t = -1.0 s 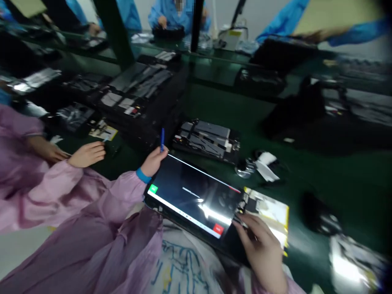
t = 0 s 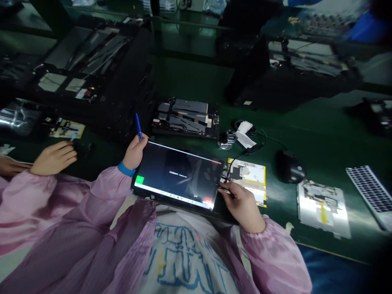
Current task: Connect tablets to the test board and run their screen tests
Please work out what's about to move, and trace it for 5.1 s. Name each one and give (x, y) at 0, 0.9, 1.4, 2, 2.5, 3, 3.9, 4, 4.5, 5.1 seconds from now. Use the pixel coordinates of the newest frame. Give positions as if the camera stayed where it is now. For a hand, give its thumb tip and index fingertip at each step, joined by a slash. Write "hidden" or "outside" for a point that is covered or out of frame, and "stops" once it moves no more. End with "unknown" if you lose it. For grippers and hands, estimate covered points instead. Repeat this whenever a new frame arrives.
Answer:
black tablet with ribbon cables: (178, 176) (178, 176) (178, 175) (173, 175) (171, 176) (168, 177) (169, 183) (170, 184) (171, 181) (173, 179)
black tablet with ribbon cables: (307, 58) (307, 58) (307, 58) (307, 58) (307, 58) (226, 44) (191, 93) (183, 99) (175, 106) (186, 105)
left hand: (148, 137)/(147, 141) (148, 137)/(147, 142) (148, 137)/(147, 142) (147, 136)/(146, 141) (145, 137)/(146, 143) (142, 138)/(145, 144) (141, 140)/(142, 147) (141, 141)/(142, 147) (142, 141)/(145, 146) (148, 142)/(147, 145)
right hand: (221, 188)/(218, 187) (221, 190)/(218, 188) (224, 191)/(221, 190) (275, 144)/(277, 149) (293, 66)/(282, 78) (271, 54)/(268, 57) (240, 102)/(240, 103) (229, 107)/(227, 109) (201, 114)/(215, 98) (183, 172)/(185, 147)

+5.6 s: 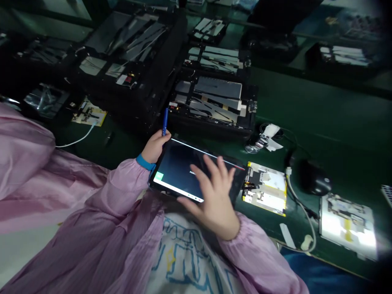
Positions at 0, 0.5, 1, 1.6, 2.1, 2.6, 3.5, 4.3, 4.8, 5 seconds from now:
right hand: (179, 196)/(188, 167) (206, 205)/(203, 195) (256, 179)/(266, 164) (248, 176)/(254, 164) (247, 176)/(253, 166) (247, 176)/(253, 166) (246, 177)/(254, 164) (273, 192)/(295, 177) (263, 176)/(267, 166) (264, 177)/(267, 164)

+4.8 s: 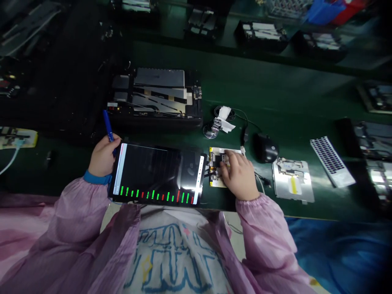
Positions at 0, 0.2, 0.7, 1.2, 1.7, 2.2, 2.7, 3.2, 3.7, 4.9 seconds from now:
blue marker pen: (108, 127) (108, 128) (108, 129) (108, 128) (106, 128) (107, 129) (107, 132) (108, 134) (89, 139) (125, 177)
black tablet with ribbon cables: (159, 174) (158, 174) (156, 176) (156, 175) (156, 176) (157, 177) (159, 181) (159, 183) (160, 188) (167, 165)
right hand: (221, 163)/(223, 152) (222, 164)/(223, 151) (218, 170)/(208, 167) (219, 170)/(212, 167) (214, 172)/(213, 169) (215, 172)/(214, 170) (214, 173)/(214, 174) (212, 171)/(214, 176) (200, 189)/(206, 193) (183, 172)/(182, 160)

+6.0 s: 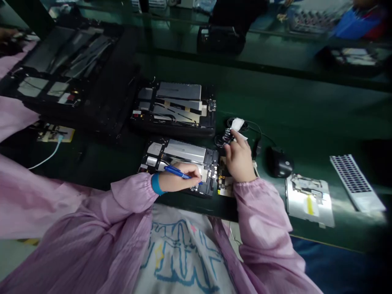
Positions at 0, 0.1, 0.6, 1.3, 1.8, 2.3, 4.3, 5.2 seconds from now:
blue marker pen: (177, 172) (181, 174) (175, 171) (185, 181) (183, 184) (178, 169) (137, 163) (119, 163)
black tablet with ribbon cables: (179, 166) (179, 166) (179, 166) (179, 166) (179, 166) (179, 166) (201, 78) (172, 78)
black tablet with ribbon cables: (175, 105) (175, 105) (175, 105) (175, 105) (175, 105) (175, 105) (175, 105) (174, 119)
left hand: (199, 180)/(198, 182) (200, 182)/(198, 184) (198, 180)/(194, 182) (197, 187)/(197, 188) (196, 191)/(197, 191) (198, 176)/(194, 174) (152, 156)/(145, 165) (135, 155)/(136, 166)
right hand: (229, 145)/(226, 151) (224, 145)/(222, 149) (209, 168)/(207, 168) (209, 173)/(206, 172) (212, 171)/(207, 170) (206, 176)/(202, 173) (213, 85)/(216, 92) (207, 118)/(228, 92)

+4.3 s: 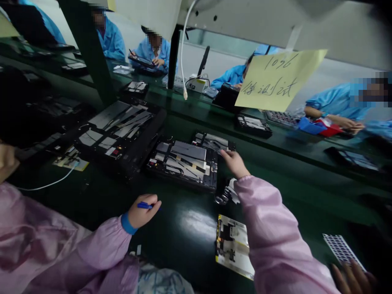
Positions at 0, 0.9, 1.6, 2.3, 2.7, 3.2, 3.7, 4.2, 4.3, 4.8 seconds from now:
blue marker pen: (145, 206) (131, 203) (141, 196) (143, 190) (138, 189) (114, 218) (72, 269) (212, 234) (231, 235) (238, 225)
black tablet with ribbon cables: (212, 145) (197, 152) stops
black tablet with ribbon cables: (183, 161) (189, 173) (169, 229) (171, 226) (171, 226) (184, 234) (179, 229) (176, 235) stops
left hand: (160, 201)/(152, 209) (148, 199)/(144, 210) (142, 201)/(143, 202) (150, 199)/(143, 201) (150, 200)/(143, 197) unknown
right hand: (220, 150)/(221, 154) (216, 181)/(233, 162) (183, 241)/(198, 216) (190, 242)/(190, 243) (213, 264)/(202, 265) (242, 246)/(215, 238) (226, 250)/(212, 231) (232, 239)/(228, 229) (239, 241)/(233, 232) (233, 244)/(230, 238)

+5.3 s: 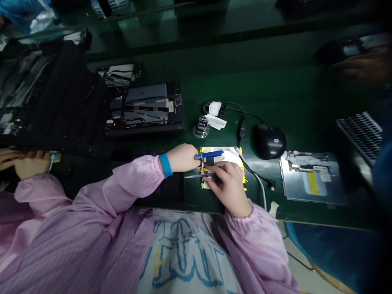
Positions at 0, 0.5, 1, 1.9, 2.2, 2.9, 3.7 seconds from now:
left hand: (198, 161)/(194, 166) (198, 161)/(193, 165) (197, 160)/(194, 162) (198, 161)/(195, 162) (198, 161)/(196, 161) (198, 162)/(196, 162) (205, 161)/(197, 158)

